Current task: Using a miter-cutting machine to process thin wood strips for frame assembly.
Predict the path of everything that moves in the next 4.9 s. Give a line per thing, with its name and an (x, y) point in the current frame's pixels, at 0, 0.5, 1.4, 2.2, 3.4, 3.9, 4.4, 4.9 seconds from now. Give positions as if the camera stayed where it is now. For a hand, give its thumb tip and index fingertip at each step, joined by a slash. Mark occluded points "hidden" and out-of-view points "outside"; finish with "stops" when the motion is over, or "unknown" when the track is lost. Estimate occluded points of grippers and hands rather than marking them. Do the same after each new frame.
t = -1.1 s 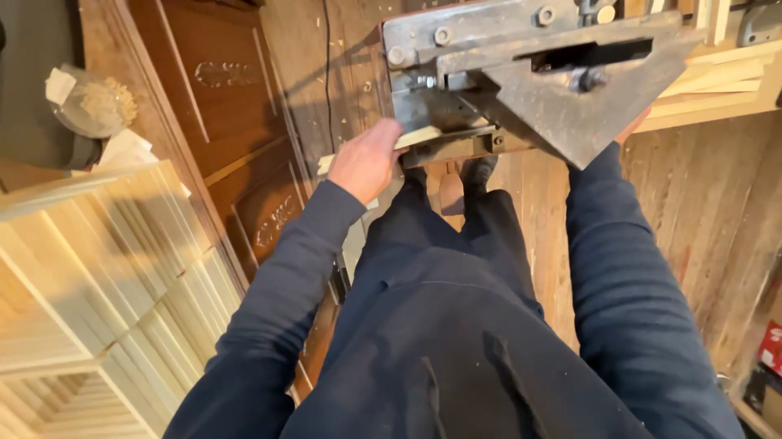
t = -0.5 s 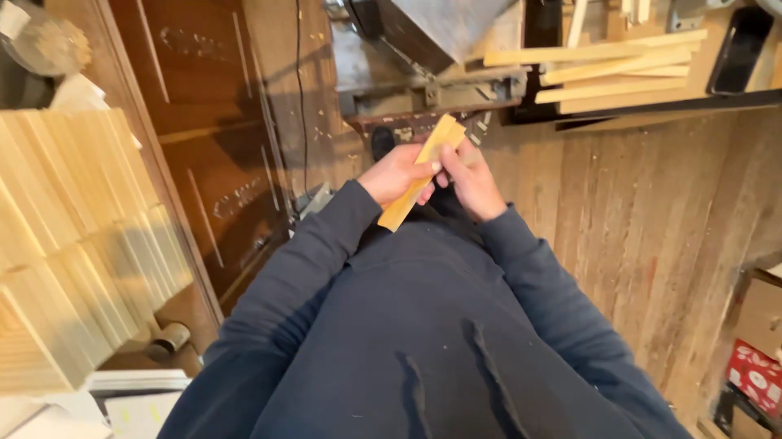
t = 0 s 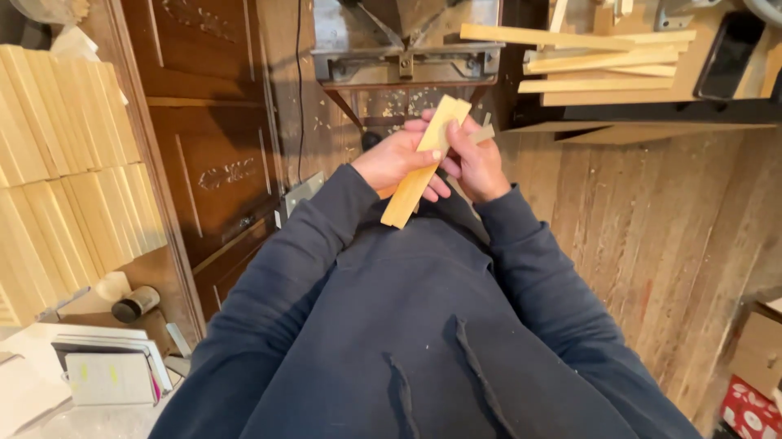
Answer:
bunch of short mitered wood strips: (425, 162) (421, 161) (392, 151) (409, 133) (419, 128) (486, 59) stops
long wood strip with mitered tip: (547, 37) (547, 37) (547, 37) (547, 37) (568, 46) (546, 42) (551, 49) (528, 48)
small pale wood offcut: (481, 134) (482, 141) (469, 172) hidden (573, 35) (557, 36) (566, 35) (579, 18)
left hand: (438, 150)/(454, 151) (436, 145)/(453, 153) (416, 167)/(419, 156) (425, 128)/(429, 118) (436, 125)/(437, 114) (494, 53)/(506, 16) (496, 54)/(505, 16) (493, 52)/(498, 16)
right hand: (457, 121)/(429, 113) (457, 121)/(430, 107) (449, 171)/(436, 187) outside/(693, 2) (585, 19)/(576, 8) (565, 17)/outside (576, 23)/(542, 1) (582, 22)/(563, 16)

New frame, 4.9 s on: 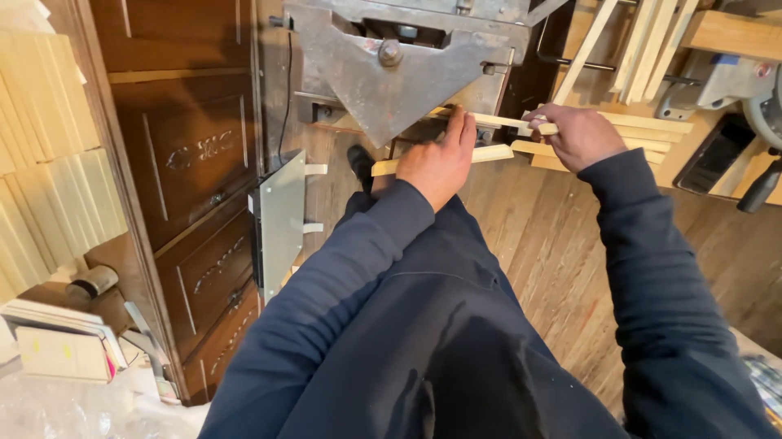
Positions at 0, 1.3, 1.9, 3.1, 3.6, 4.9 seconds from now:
bunch of short mitered wood strips: (442, 160) (457, 159) (457, 161) (491, 160) (667, 86) hidden
long wood strip with mitered tip: (501, 121) (554, 135) (553, 138) (556, 131) stops
long pale wood strip: (585, 49) (585, 49) (585, 49) (585, 49) (585, 49) (582, 73)
small pale wood offcut: (545, 128) (546, 205) (581, 193) hidden hidden hidden
left hand: (453, 151)/(463, 116) (462, 150)/(476, 120) (463, 153)/(478, 123) (464, 151)/(481, 116) (471, 152)/(479, 115) (471, 147)/(484, 115)
right hand: (547, 133)/(531, 120) (543, 190)/(531, 191) (624, 176)/(603, 178) (534, 158)/(528, 155) (654, 109)/(642, 116) (610, 38)/(619, 45)

